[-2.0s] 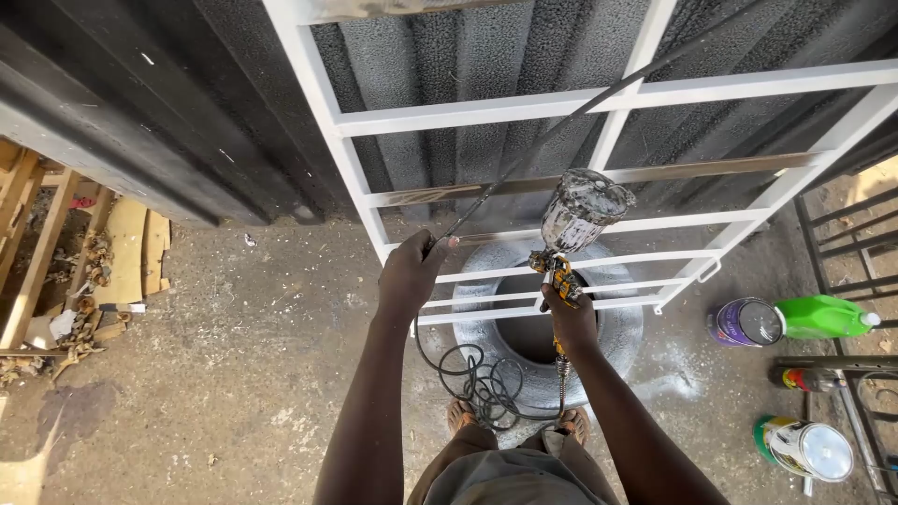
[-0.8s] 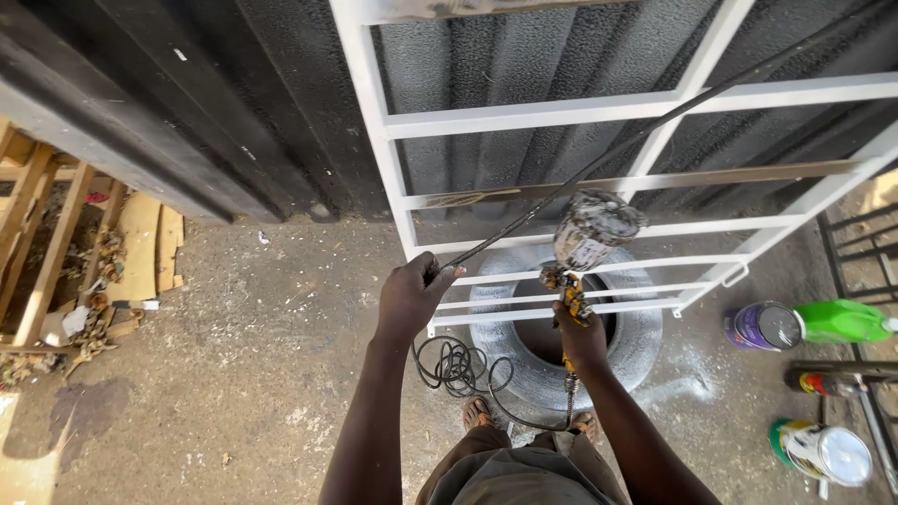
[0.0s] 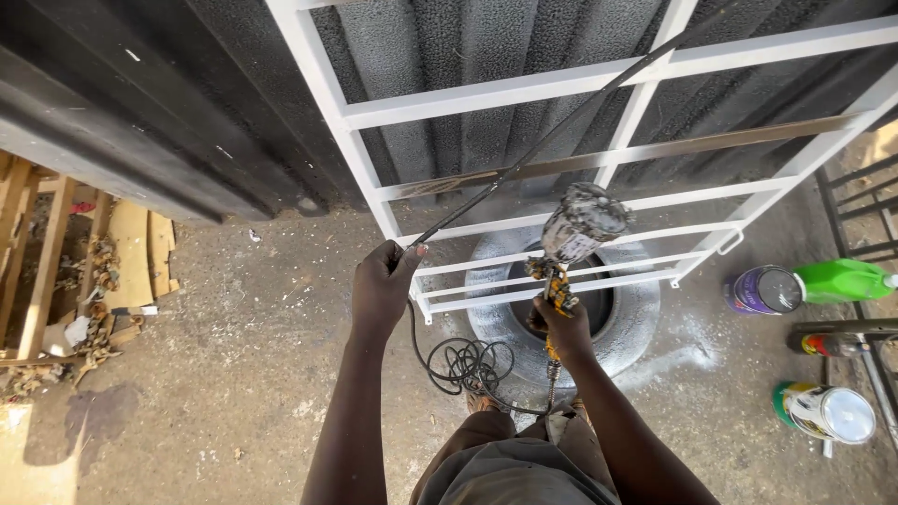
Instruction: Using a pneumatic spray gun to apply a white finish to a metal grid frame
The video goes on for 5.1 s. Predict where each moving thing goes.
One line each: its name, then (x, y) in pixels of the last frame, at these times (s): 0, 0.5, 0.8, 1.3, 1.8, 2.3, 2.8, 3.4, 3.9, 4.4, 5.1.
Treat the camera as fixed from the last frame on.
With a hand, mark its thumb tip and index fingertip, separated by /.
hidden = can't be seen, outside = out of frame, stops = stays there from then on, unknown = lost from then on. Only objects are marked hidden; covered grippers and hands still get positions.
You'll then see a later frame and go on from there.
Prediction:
yellow spray gun with paint cup: (564, 260) (496, 267) (560, 255) (656, 257) (584, 265) (614, 261) (512, 249) (505, 253) (674, 239) (866, 224) outside
black coiled air hose: (463, 362) (439, 332) (453, 332) (466, 334) (460, 331) (461, 333) (447, 326) (454, 332) (561, 337) (720, 322) (773, 302)
left hand: (418, 244)/(406, 276) (410, 237)/(399, 268) (421, 235)/(409, 267) (438, 231)/(425, 261) (431, 229)/(418, 261) (428, 224)/(416, 255) (414, 222)/(401, 256) (426, 228)/(416, 262) (581, 236)/(565, 269) (752, 224)/(745, 256) (778, 233)/(764, 209)
right hand: (533, 301)/(538, 305) (479, 311)/(482, 317) (527, 297)/(529, 303) (610, 286)/(613, 299) (552, 308)/(557, 307) (575, 292)/(579, 302) (492, 288)/(497, 299) (489, 295)/(493, 305) (635, 273)/(636, 287) (815, 251)/(813, 264) (890, 235)/(888, 229)

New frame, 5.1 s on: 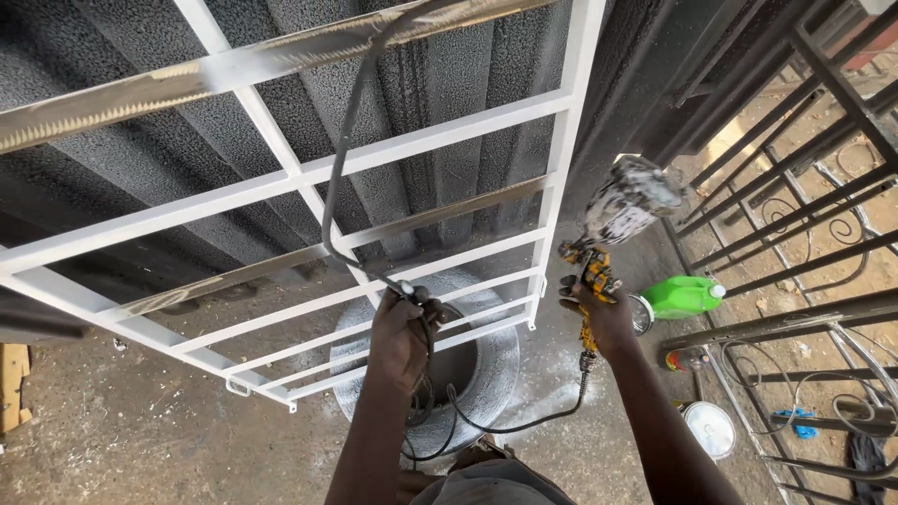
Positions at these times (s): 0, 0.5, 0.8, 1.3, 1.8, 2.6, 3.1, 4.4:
yellow spray gun with paint cup: (603, 247) (630, 230) (634, 230) (569, 236) (488, 256) (575, 249) (576, 253) (623, 245)
black coiled air hose: (424, 379) (434, 382) (454, 385) (448, 394) (414, 405) (435, 398) (433, 402) (439, 396)
left hand: (422, 311)/(410, 289) (412, 295)/(388, 306) (438, 301)/(421, 314) (391, 276)/(412, 292) (349, 279)/(373, 297) (385, 280)/(392, 277) (385, 282)/(381, 277) (390, 279)/(407, 291)
right hand: (571, 285)/(575, 278) (602, 272)/(601, 275) (610, 277)/(610, 277) (546, 281)/(548, 280) (478, 299)/(488, 277) (551, 291)/(553, 286) (553, 296)/(555, 292) (593, 284)/(596, 278)

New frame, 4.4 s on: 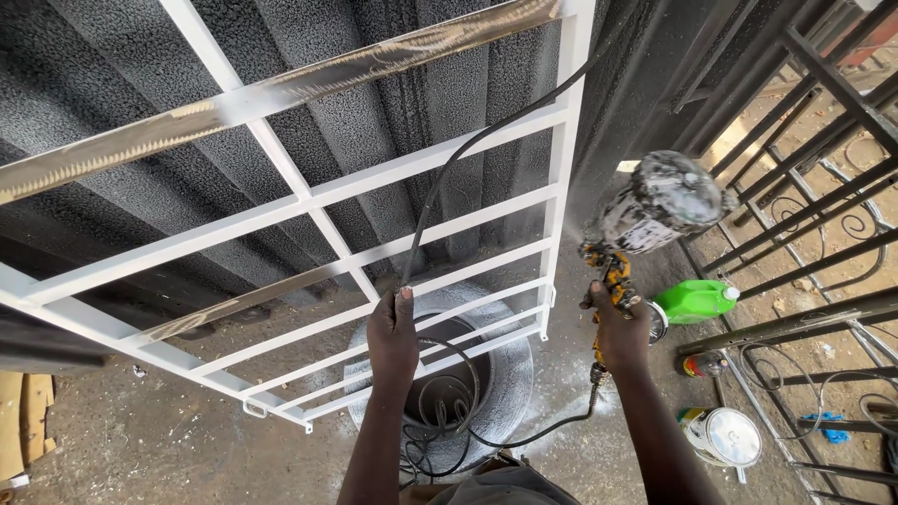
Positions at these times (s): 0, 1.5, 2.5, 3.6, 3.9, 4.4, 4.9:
yellow spray gun with paint cup: (624, 247) (595, 260) (504, 280) (327, 328) (286, 334) (202, 353) (224, 350)
black coiled air hose: (449, 404) (422, 432) (335, 469) outside outside outside outside
left hand: (397, 291)/(414, 302) (367, 313)/(387, 331) (203, 345)/(224, 370) (108, 344)/(119, 376) (64, 372)/(70, 402) (21, 389)/(23, 409) (28, 377)/(30, 407)
right hand: (597, 287)/(600, 281) (567, 300)/(571, 296) (478, 321)/(480, 317) (309, 373)/(314, 370) (270, 382)/(284, 364) (189, 402)/(220, 373) (207, 402)/(241, 373)

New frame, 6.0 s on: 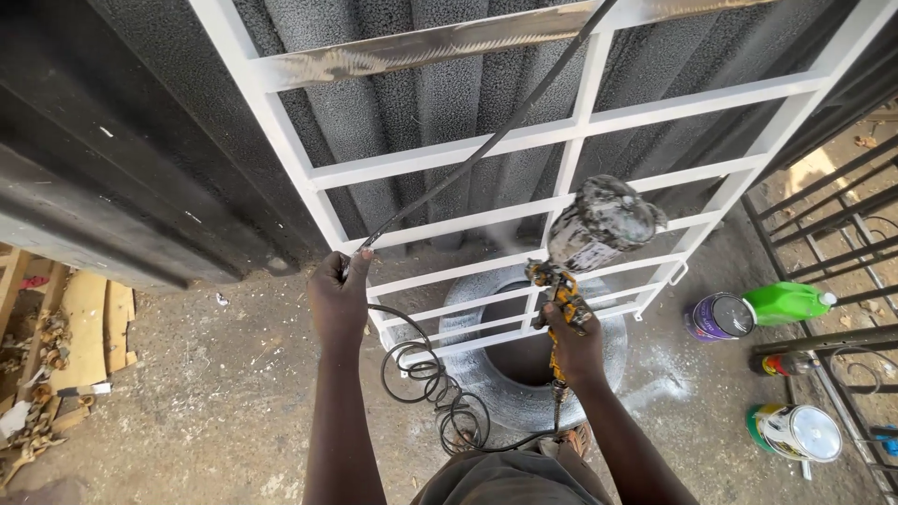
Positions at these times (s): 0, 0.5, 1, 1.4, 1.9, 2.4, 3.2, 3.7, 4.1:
yellow spray gun with paint cup: (575, 267) (468, 276) (509, 259) (644, 221) (537, 201) (545, 208) (855, 165) (844, 177) outside
black coiled air hose: (438, 386) (415, 375) (408, 375) (435, 378) (429, 387) (459, 361) (663, 308) (776, 288) outside
left hand: (362, 248)/(358, 281) (347, 248)/(339, 280) (351, 242)/(342, 278) (367, 241)/(361, 274) (353, 246)/(347, 282) (407, 243)/(403, 282) (592, 204)/(591, 229) (681, 182)/(681, 181) outside/(878, 193)
right hand: (547, 305)/(546, 301) (460, 322)/(463, 303) (490, 314)/(495, 303) (623, 251)/(621, 254) (533, 230)/(536, 229) (537, 240)/(552, 231) (808, 203)/(830, 185) (821, 224)/(819, 233) outside

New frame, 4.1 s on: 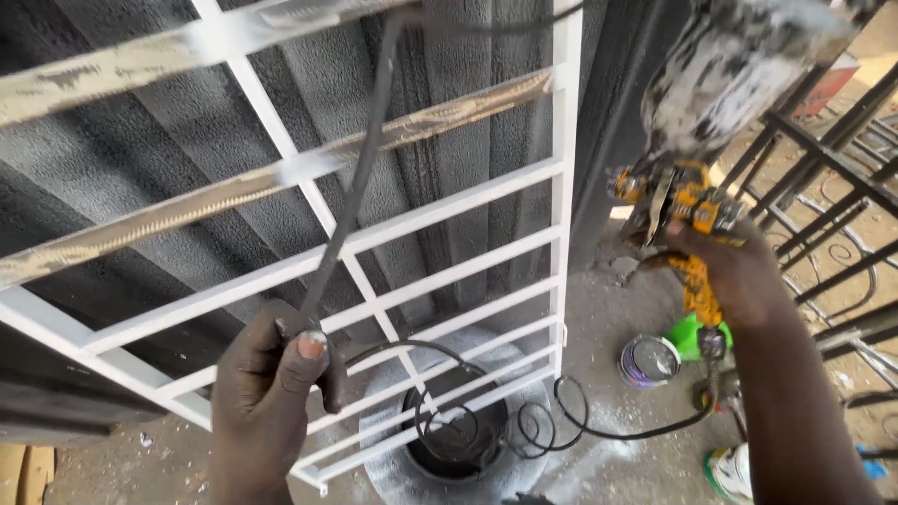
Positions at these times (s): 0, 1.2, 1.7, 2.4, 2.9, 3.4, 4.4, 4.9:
yellow spray gun with paint cup: (697, 168) hidden outside (719, 449) outside hidden (526, 343) (426, 353)
black coiled air hose: (435, 400) (555, 468) (553, 496) (550, 497) (592, 465) outside outside (359, 486)
left hand: (313, 334)/(312, 364) (546, 476)/(555, 451) (563, 480)/(555, 453) outside (544, 343)/(521, 345) (680, 311)/(712, 299) (454, 471)/(425, 367) (349, 494)/(390, 403)

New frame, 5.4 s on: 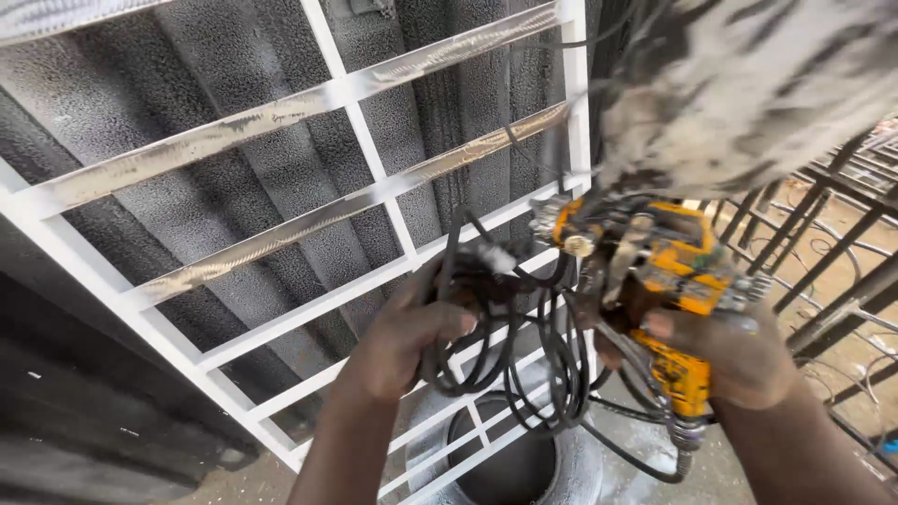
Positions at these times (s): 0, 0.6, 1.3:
yellow spray gun with paint cup: (673, 210) (696, 199) hidden
black coiled air hose: (519, 344) (640, 376) (369, 403)
left hand: (466, 320)/(493, 260) (595, 291)/(625, 259) (241, 381)/(235, 343)
right hand: (644, 325)/(619, 238) (693, 284)/(654, 231) unknown

